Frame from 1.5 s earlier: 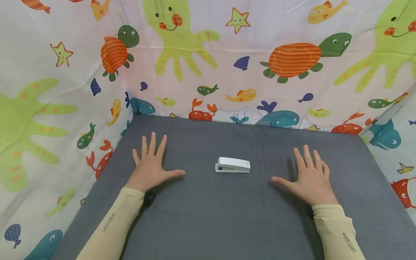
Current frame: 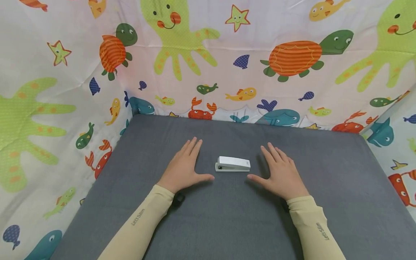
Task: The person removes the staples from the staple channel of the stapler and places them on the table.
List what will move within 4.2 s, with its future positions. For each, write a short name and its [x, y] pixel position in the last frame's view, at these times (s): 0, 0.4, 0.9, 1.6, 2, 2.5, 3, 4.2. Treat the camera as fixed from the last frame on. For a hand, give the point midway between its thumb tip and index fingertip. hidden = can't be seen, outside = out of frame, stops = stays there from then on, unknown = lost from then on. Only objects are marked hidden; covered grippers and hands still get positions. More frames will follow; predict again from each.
left hand: [209, 158] [212, 159] [217, 160] [222, 163] stops
right hand: [256, 161] [249, 160] [242, 159] [233, 161] stops

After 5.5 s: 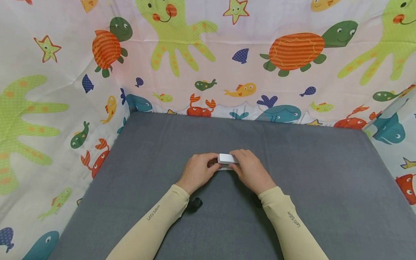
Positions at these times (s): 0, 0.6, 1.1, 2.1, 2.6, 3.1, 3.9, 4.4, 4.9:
right hand: [231, 160] [232, 158] [234, 158] [235, 157] [235, 157] [236, 157] [237, 157] [238, 156] [241, 155]

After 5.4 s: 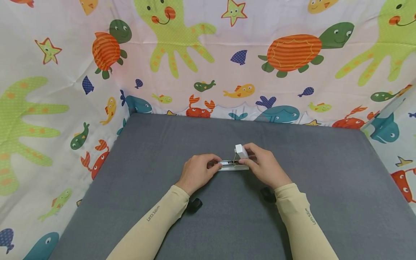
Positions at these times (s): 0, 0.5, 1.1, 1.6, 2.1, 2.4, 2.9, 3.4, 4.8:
right hand: [241, 155] [242, 155] [244, 155] [246, 154] [247, 155] [248, 155] [249, 156] [250, 156] [253, 156]

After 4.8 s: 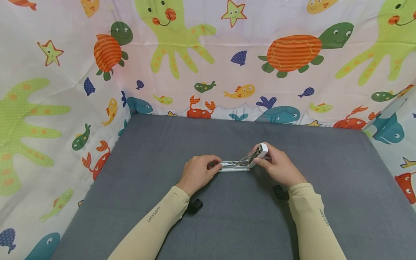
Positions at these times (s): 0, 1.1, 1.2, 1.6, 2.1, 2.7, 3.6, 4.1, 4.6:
right hand: [254, 156] [257, 156] [257, 156] [258, 157] [259, 156] [261, 156] [266, 154] stops

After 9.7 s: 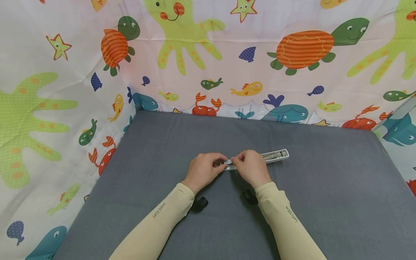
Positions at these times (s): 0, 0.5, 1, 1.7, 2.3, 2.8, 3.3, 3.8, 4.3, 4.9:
white stapler: [269, 157] [269, 157] [270, 157] [271, 157] [275, 156] [241, 165] [248, 162] [253, 161] stops
strip of silver staples: [229, 162] [229, 162] [229, 161] [231, 161] [235, 160] [238, 159] [246, 155] [276, 152] [298, 153] [296, 160]
right hand: [235, 161] [235, 161] [235, 161] [239, 160] [242, 158] [245, 156] [253, 153] [283, 151] [304, 152] [304, 160]

